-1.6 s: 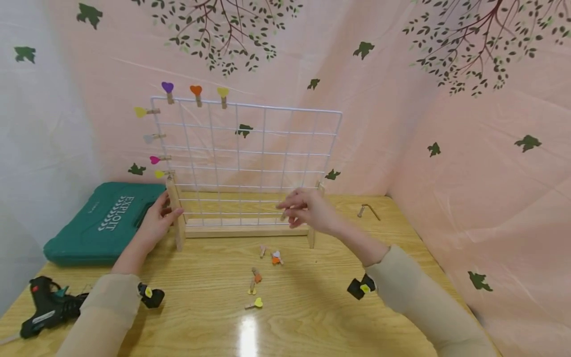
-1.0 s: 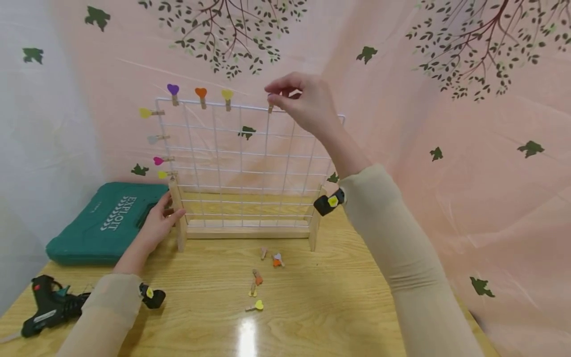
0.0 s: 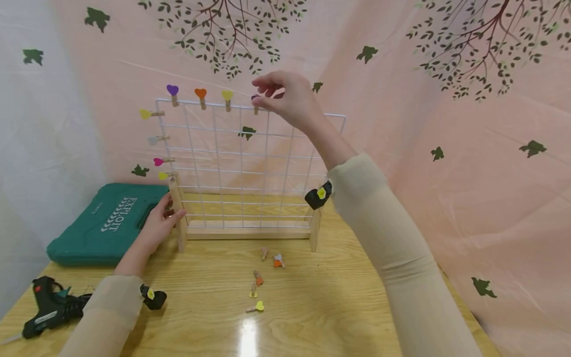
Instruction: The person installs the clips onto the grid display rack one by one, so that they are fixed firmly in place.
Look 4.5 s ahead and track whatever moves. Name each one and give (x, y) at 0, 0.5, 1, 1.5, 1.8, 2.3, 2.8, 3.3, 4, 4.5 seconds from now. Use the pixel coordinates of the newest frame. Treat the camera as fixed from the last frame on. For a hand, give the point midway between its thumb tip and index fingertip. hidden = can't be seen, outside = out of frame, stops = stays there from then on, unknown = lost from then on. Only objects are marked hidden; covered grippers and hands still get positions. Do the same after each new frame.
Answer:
orange heart clip: (259, 279) (259, 279) (259, 279) (260, 281) (260, 277) (266, 257) (285, 187) (288, 109) (283, 107) (284, 105)
right hand: (254, 93) (260, 186) (259, 271) (258, 285) (260, 278) (268, 256) (288, 183) (292, 104) (282, 101) (277, 121)

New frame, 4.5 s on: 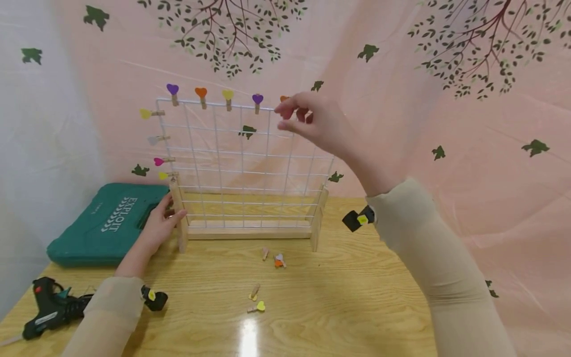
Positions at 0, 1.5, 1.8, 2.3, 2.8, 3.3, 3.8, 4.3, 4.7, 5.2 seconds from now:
yellow heart clip: (258, 307) (257, 309) (258, 310) (269, 280) (296, 189) (316, 110) (313, 106) stops
right hand: (278, 121) (260, 308) (262, 308) (270, 278) (292, 186) (317, 101) (312, 97) (310, 98) (305, 115) (265, 218)

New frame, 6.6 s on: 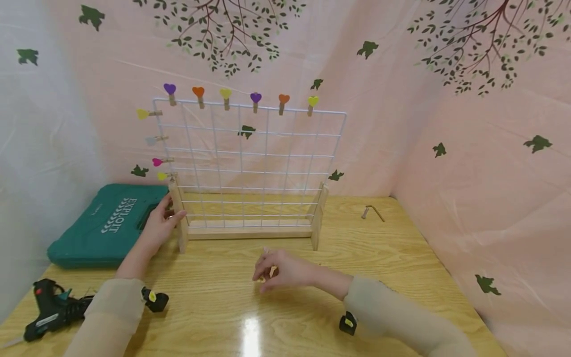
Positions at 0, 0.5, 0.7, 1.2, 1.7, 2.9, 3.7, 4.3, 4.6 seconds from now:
yellow heart clip: (261, 280) (292, 215) (305, 186) (345, 102) (337, 109) stops
right hand: (259, 286) (288, 217) (311, 178) (347, 91) (338, 99) (289, 217) (279, 258) (283, 259) (284, 260)

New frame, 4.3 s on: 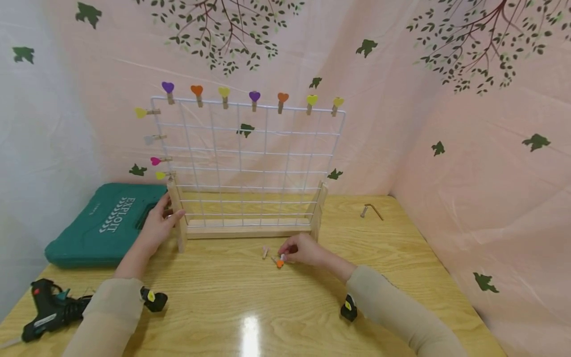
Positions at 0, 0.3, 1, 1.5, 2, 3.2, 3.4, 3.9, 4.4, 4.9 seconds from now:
pale blue heart clip: (284, 257) (285, 256) (309, 211) (351, 150) (353, 129) (347, 131) stops
right hand: (282, 258) (283, 259) (312, 210) (357, 145) (359, 127) (338, 159) (311, 194) (279, 256) (277, 265) (282, 261)

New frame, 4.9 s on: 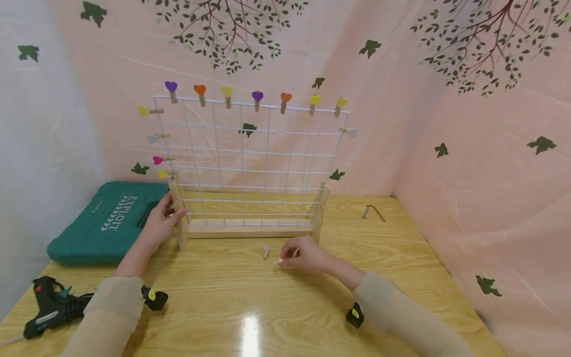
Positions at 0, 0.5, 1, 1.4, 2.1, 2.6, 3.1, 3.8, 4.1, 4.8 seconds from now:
orange heart clip: (280, 263) (311, 210) (348, 156) (341, 150) stops
pale pink heart clip: (266, 253) (266, 253) (266, 253) (266, 253) (266, 253) (266, 253) (266, 253) (266, 254) (264, 256) (303, 222)
right hand: (284, 261) (314, 208) (355, 159) (349, 152) (348, 162) (295, 216) (268, 250) (265, 255) (265, 254) (306, 222)

